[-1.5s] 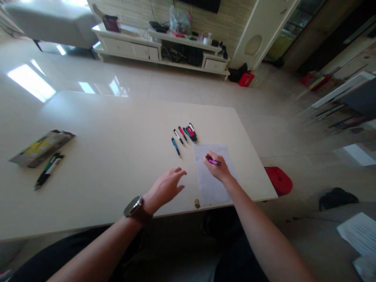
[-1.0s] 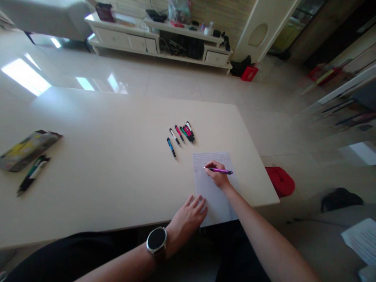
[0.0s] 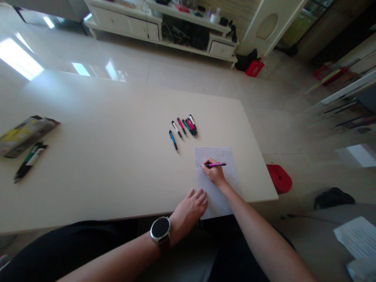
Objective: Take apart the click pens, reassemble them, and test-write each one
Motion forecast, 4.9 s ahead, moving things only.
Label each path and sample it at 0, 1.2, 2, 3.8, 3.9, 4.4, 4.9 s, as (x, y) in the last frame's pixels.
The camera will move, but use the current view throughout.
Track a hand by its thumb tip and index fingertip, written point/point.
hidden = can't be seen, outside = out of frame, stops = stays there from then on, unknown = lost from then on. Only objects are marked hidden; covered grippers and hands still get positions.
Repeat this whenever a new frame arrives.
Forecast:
purple click pen: (214, 165) (214, 157) (194, 152) (187, 142) stops
white click pen with black grip: (34, 160) (34, 160) (34, 160) (74, 158) (97, 165) (149, 171) (147, 154)
left hand: (204, 207)/(207, 203) (201, 215)/(215, 198) (186, 214)/(201, 198) (89, 174)/(91, 172) (98, 172)/(104, 171) (154, 171)/(156, 170) (153, 157)/(150, 165)
right hand: (203, 165)/(204, 168) (226, 141)/(221, 161) (198, 135)/(194, 152) (176, 157)/(179, 150) (177, 155)/(181, 147) (158, 161)/(159, 170) (155, 156)/(158, 155)

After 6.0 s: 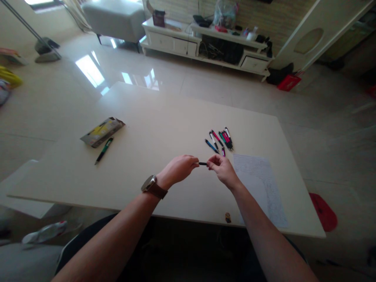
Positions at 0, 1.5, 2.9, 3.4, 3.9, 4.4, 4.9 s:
white click pen with black grip: (198, 163) (185, 161) (175, 169) (177, 167) (188, 165) stops
thin ink refill: hidden (200, 162) (178, 176) (181, 177) stops
left hand: (199, 165)/(196, 169) (188, 170)/(190, 162) (167, 174)/(169, 173) (179, 167)/(179, 166) (192, 168)/(191, 170) (191, 164)/(188, 171) (191, 161)/(186, 167)
right hand: (205, 161)/(209, 162) (205, 157)/(206, 159) (199, 171)/(199, 172) (199, 159)/(196, 165) (196, 160)/(199, 165) (195, 163)/(199, 169) (198, 163)/(203, 162)

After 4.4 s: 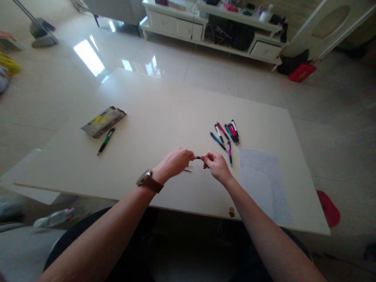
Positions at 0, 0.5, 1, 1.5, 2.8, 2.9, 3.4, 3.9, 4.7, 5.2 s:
white click pen with black grip: (193, 157) (193, 156) (192, 159) (185, 163) stops
small pen tip cone: hidden (203, 156) (205, 168) (200, 167) (202, 173) stops
left hand: (196, 157)/(192, 164) (195, 154)/(190, 160) (193, 157)/(193, 150) (185, 152)/(186, 150) (153, 250)/(150, 225) (147, 242)/(142, 219) (153, 243)/(149, 221) (149, 240)/(146, 220) stops
right hand: (199, 156)/(203, 162) (203, 156)/(208, 156) (206, 169)/(205, 170) (203, 170)/(202, 169) outside/(282, 257) (279, 277)/(290, 254) (273, 272)/(278, 249) (271, 259)/(277, 240) stops

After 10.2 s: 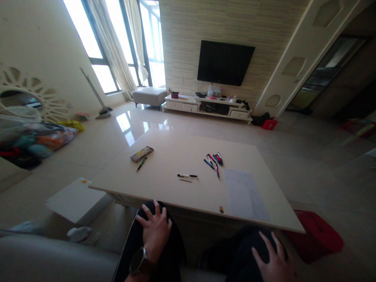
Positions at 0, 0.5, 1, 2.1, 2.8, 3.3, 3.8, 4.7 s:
left hand: (167, 219)/(164, 209) (167, 219)/(163, 209) (167, 219)/(164, 209) (167, 219)/(163, 209) (167, 219)/(163, 209) (167, 219)/(163, 209) (167, 219)/(163, 210) (183, 175)/(185, 175)
right hand: (258, 246)/(262, 234) (258, 246)/(261, 234) (258, 246)/(261, 234) (258, 246)/(261, 234) (257, 246)/(261, 234) (258, 246)/(261, 234) (258, 247)/(262, 234) (214, 193)/(211, 194)

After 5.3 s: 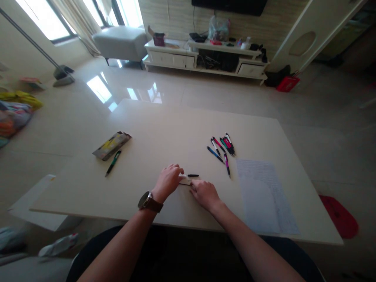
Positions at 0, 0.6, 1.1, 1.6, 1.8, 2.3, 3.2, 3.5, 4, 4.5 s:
thin ink refill: (185, 184) (185, 193) (196, 188) (198, 183) (199, 182) (209, 172) (199, 176) (199, 175) (198, 177) hidden
left hand: (183, 177)/(184, 176) (188, 171)/(189, 171) (194, 179)/(191, 177) (193, 181)/(191, 184) (192, 181)/(190, 182) (199, 179)/(195, 181) (198, 177)/(195, 178) (197, 174)/(197, 177) (197, 180)/(196, 178) (194, 183)/(196, 182)
right hand: (191, 189)/(191, 187) (196, 194)/(191, 192) (205, 194)/(201, 190) (204, 186)/(203, 187) (201, 183)/(201, 187) (213, 169)/(213, 171) (202, 171)/(202, 173) (202, 171)/(201, 173) (196, 179)/(196, 176) (199, 175)/(201, 172)

